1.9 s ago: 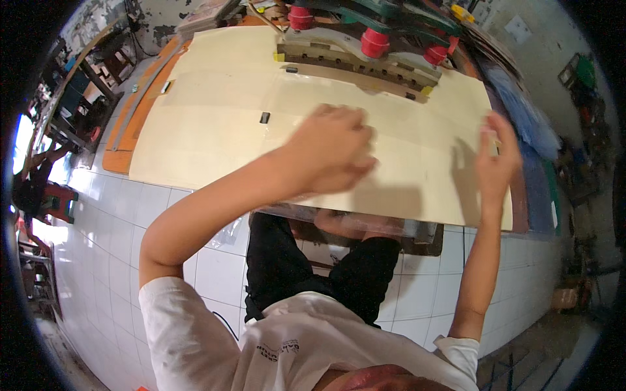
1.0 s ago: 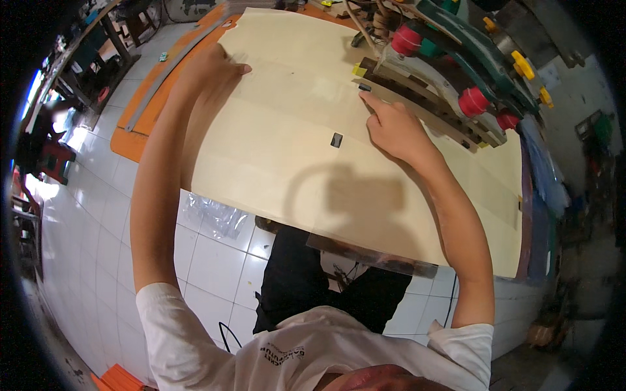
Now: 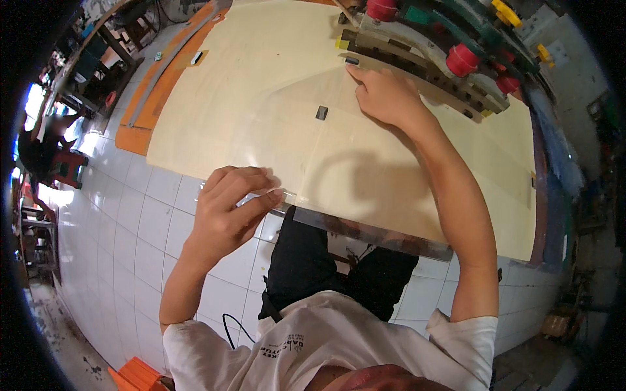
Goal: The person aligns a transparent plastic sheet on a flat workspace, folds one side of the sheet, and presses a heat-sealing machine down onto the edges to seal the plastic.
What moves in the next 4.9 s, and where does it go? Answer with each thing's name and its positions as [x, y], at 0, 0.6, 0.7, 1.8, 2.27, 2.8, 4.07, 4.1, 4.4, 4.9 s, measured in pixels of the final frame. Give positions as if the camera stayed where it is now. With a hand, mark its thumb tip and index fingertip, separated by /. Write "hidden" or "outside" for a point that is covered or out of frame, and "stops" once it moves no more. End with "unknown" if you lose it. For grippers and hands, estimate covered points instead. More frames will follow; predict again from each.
transparent plastic sheet: [367, 156] [356, 171] [355, 171] [404, 159] [394, 147] [403, 161] [420, 177] [422, 178] [425, 177] [424, 186]
left hand: [275, 202]/[276, 195] [288, 211]/[288, 204] [286, 208]/[287, 203] [426, 178]/[434, 165] [461, 159]/[456, 138] [461, 154]/[452, 129] [459, 150]/[468, 124] [460, 150]/[472, 123] [456, 149]/[475, 138] [455, 150]/[472, 136]
right hand: [366, 87]/[351, 70] [365, 84]/[349, 66] [365, 84]/[349, 65] [524, 188]/[530, 193] [522, 191]/[528, 190] [523, 187]/[525, 182] [483, 255]/[482, 243] [479, 257]/[479, 245] [470, 261]/[473, 249] [468, 263]/[468, 253]

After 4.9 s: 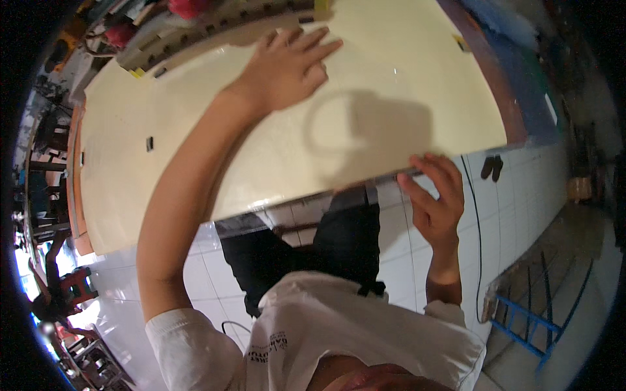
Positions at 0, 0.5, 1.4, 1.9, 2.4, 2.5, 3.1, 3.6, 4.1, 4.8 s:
transparent plastic sheet: [293, 132] [304, 137] [284, 136] [250, 128] [258, 126] [258, 125] [244, 138] [283, 147] [541, 171] [260, 133]
left hand: [317, 67]/[334, 39] [315, 65]/[329, 36] [303, 81]/[305, 48] [247, 192]/[235, 155] [248, 202]/[234, 163] [250, 211]/[239, 170] [289, 94]/[301, 74] [479, 331]/[489, 329] unknown
right hand: [411, 186]/[399, 176] [406, 188]/[395, 180] [400, 167]/[400, 158] [412, 166]/[409, 156] [489, 118]/[483, 107] [517, 121]/[511, 109] [564, 289]/[556, 272] [562, 71]/[415, 86] [580, 170]/[557, 128] [562, 78]/[563, 78]

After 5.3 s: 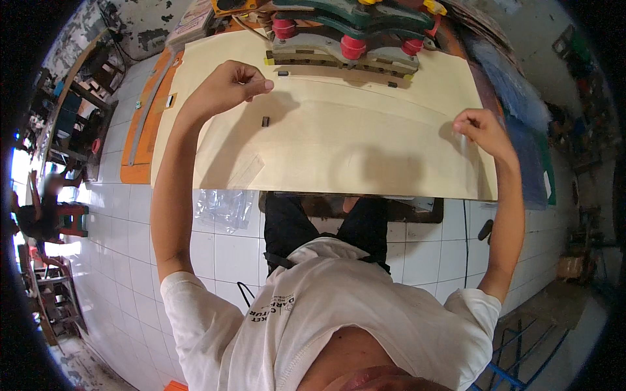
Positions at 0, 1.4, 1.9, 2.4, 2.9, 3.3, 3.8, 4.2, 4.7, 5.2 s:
transparent plastic sheet: [342, 142] [323, 140] [319, 140] [315, 143] [315, 144] [316, 144] [316, 142] [327, 153] [315, 142] [334, 145]
left hand: [270, 85]/[255, 96] [254, 86]/[239, 87] stops
right hand: [455, 126]/[457, 129] [427, 99]/[434, 103] [429, 99]/[436, 103] [431, 99]/[437, 102] [432, 98]/[437, 102] [433, 98]/[437, 102] [431, 98]/[438, 103] [431, 98]/[437, 102] [430, 98]/[437, 103] [426, 98]/[432, 101]

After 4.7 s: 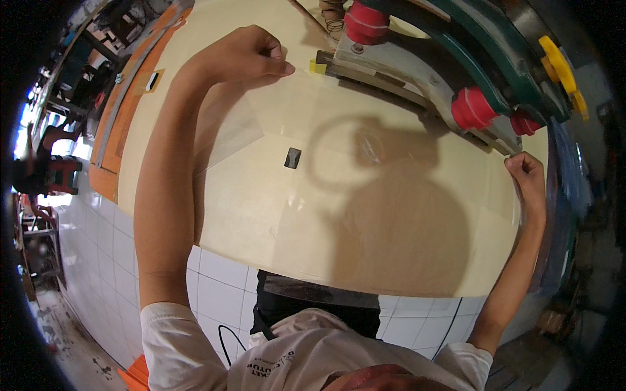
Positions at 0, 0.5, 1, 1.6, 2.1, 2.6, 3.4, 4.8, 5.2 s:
transparent plastic sheet: [357, 186] [384, 199] [386, 200] [384, 199] stops

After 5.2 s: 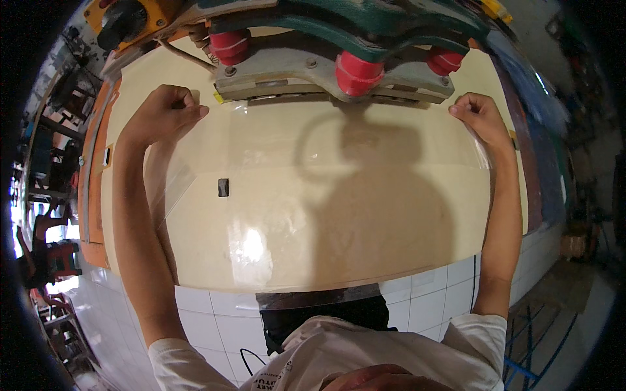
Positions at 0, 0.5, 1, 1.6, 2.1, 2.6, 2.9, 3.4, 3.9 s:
transparent plastic sheet: [331, 191] [315, 188] stops

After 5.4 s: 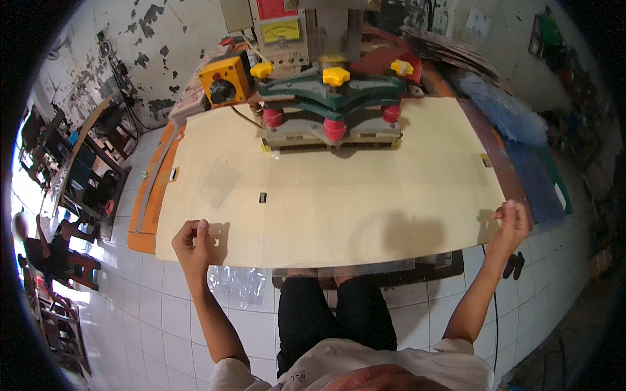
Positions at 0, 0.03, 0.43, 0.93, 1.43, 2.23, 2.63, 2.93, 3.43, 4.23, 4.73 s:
transparent plastic sheet: [337, 208] [338, 208] [338, 211] [335, 209] [332, 208] [333, 203] [323, 209] [313, 220] [309, 230] [339, 204] [335, 207]
left hand: [201, 218]/[206, 227] [204, 220]/[209, 229] [209, 222]/[214, 232] [211, 222]/[216, 231] [212, 224]/[216, 235] [218, 221]/[221, 229] [222, 227]/[221, 234] [224, 228]/[222, 234] [226, 226]/[224, 230] [394, 373]/[398, 377] [385, 344]/[378, 362]
right hand: [514, 202]/[508, 208] [506, 205]/[500, 212] [464, 223]/[463, 229] [464, 227]/[463, 231] [480, 220]/[477, 224] [465, 169]/[484, 161] [462, 185]/[463, 173] [461, 248]/[459, 244] [503, 316]/[502, 305] [486, 209]/[488, 204] [487, 208]/[489, 204]

